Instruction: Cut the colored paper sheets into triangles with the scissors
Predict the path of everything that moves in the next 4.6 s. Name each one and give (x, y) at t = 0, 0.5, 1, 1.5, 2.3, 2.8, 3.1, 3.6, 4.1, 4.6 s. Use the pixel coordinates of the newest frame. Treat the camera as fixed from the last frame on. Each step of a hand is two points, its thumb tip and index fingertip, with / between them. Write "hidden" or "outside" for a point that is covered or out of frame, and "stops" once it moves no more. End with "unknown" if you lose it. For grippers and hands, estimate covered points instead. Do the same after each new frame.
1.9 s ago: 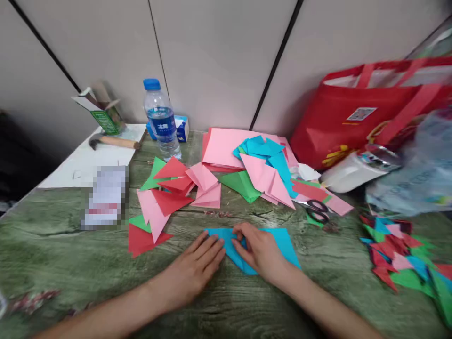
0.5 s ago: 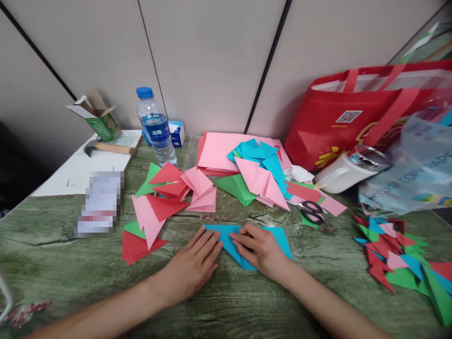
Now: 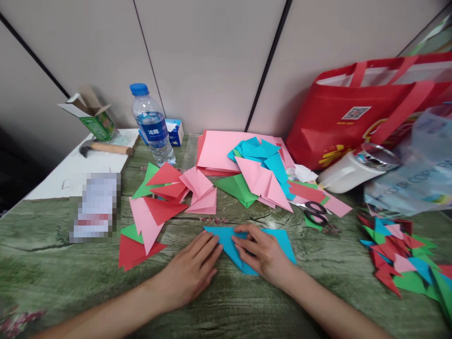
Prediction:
blue folded paper sheet: (247, 250) (248, 249) (247, 249) (249, 248) (248, 248) (248, 248) (247, 248) (248, 248) (250, 250) (257, 255)
left hand: (212, 269)/(223, 249) (211, 273)/(222, 247) (208, 275)/(223, 248) (207, 272)/(224, 247) (208, 276)/(223, 248) (213, 285)/(224, 247) (216, 293)/(224, 245) (216, 289)/(224, 239) (218, 321)/(232, 251) (221, 337)/(247, 275)

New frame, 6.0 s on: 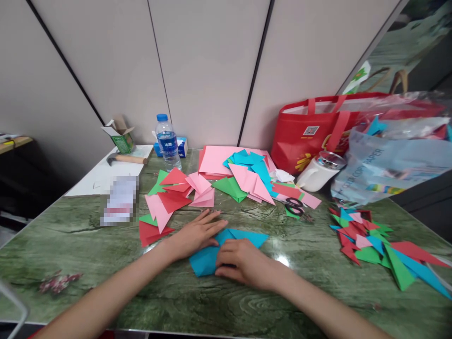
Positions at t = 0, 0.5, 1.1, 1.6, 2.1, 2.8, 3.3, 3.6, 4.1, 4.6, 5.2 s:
blue folded paper sheet: (220, 247) (229, 248) (230, 244) (227, 242) (226, 241) (228, 243) (228, 243) (228, 243) (229, 243) (229, 243) (232, 247)
left hand: (218, 244)/(228, 225) (215, 247)/(217, 243) (213, 252)/(220, 243) (206, 251)/(220, 242) (206, 252)/(219, 243) (208, 253)/(220, 244) (207, 253)/(220, 244) (206, 253)/(220, 244) (207, 254)/(220, 244) (212, 251)/(218, 236) (221, 293)/(225, 242)
right hand: (217, 273)/(219, 273) (223, 246)/(224, 234) (226, 236)/(225, 239) (229, 234)/(221, 233) (229, 233)/(221, 234) (229, 232)/(222, 233) (230, 232)/(223, 234) (230, 234)/(224, 235) (229, 234)/(225, 238) (230, 233)/(224, 236) (229, 237)/(225, 239)

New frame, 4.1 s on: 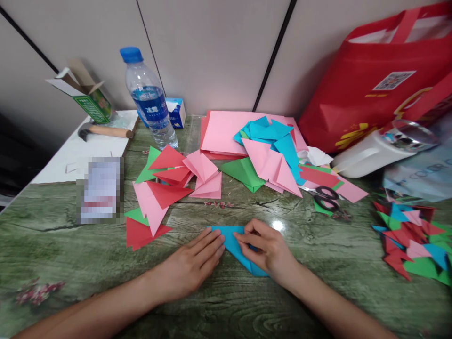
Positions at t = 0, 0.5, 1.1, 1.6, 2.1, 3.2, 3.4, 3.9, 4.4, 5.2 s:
blue folded paper sheet: (239, 250) (240, 252) (243, 254) (260, 256) (256, 251) (229, 220) (229, 220) (218, 210) (220, 207) (214, 205)
black-handled scissors: (323, 197) (323, 197) (323, 197) (323, 197) (323, 197) (321, 195) (319, 197) (321, 234) (305, 257) (259, 255)
left hand: (212, 263)/(228, 250) (218, 261)/(225, 240) (229, 311)/(234, 245) (225, 334)/(258, 274) (227, 317)/(246, 263) (224, 223)/(225, 227) (222, 218)/(222, 229) (219, 217)/(216, 226) (226, 216)/(228, 218) (228, 224)/(229, 225)
right hand: (240, 240)/(234, 242) (241, 239)/(233, 241) (239, 241)/(234, 242) (282, 237)/(270, 229) (277, 257)/(279, 254) (337, 201)/(327, 194) (328, 204)/(321, 198) (337, 251)/(320, 228) (334, 314)/(279, 240) (268, 283)/(245, 240)

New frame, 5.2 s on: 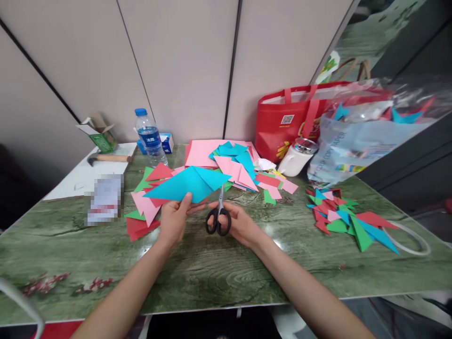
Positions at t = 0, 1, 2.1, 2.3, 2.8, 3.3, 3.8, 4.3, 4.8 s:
blue folded paper sheet: (189, 186) (193, 191) stops
black-handled scissors: (219, 216) (210, 229) stops
left hand: (196, 193)/(200, 200) (199, 199)/(196, 204) (200, 201)/(197, 207) (201, 202)/(197, 207) (201, 202)/(197, 207) (200, 203)/(198, 207) (199, 201)/(198, 208) (198, 201)/(198, 213) (197, 201)/(199, 215)
right hand: (218, 219)/(210, 208) (202, 235)/(200, 231) stops

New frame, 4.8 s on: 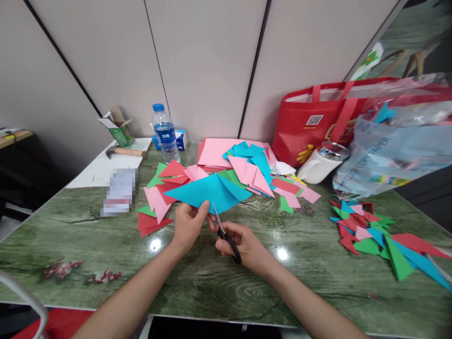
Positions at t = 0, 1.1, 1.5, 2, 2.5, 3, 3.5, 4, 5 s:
blue folded paper sheet: (210, 193) (212, 195) (215, 196) (214, 196) (213, 197) (213, 199) (219, 200) (218, 200) (217, 204)
right hand: (213, 244)/(212, 235) (212, 245)/(216, 229) (213, 241)/(216, 230) (214, 239)/(215, 234) (214, 239)/(215, 236) (212, 244)/(216, 230) (212, 243)/(217, 233) (212, 241)/(218, 234) (215, 240)/(220, 227)

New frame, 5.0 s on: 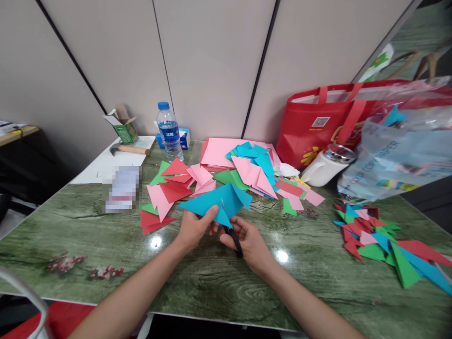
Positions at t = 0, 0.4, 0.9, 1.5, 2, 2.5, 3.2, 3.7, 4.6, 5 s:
left hand: (219, 207)/(213, 221) (219, 208)/(212, 219) (215, 204)/(212, 217) (214, 204)/(210, 218) (214, 204)/(216, 208) (213, 203)/(211, 215) (219, 208)/(219, 199) (219, 209)/(219, 200) (220, 210)/(221, 200) (221, 211)/(222, 196)
right hand: (218, 240)/(222, 227) (218, 240)/(221, 227) (217, 240)/(223, 230) (215, 241)/(224, 232) (216, 239)/(233, 231) (217, 240)/(231, 233) (217, 240)/(218, 227) stops

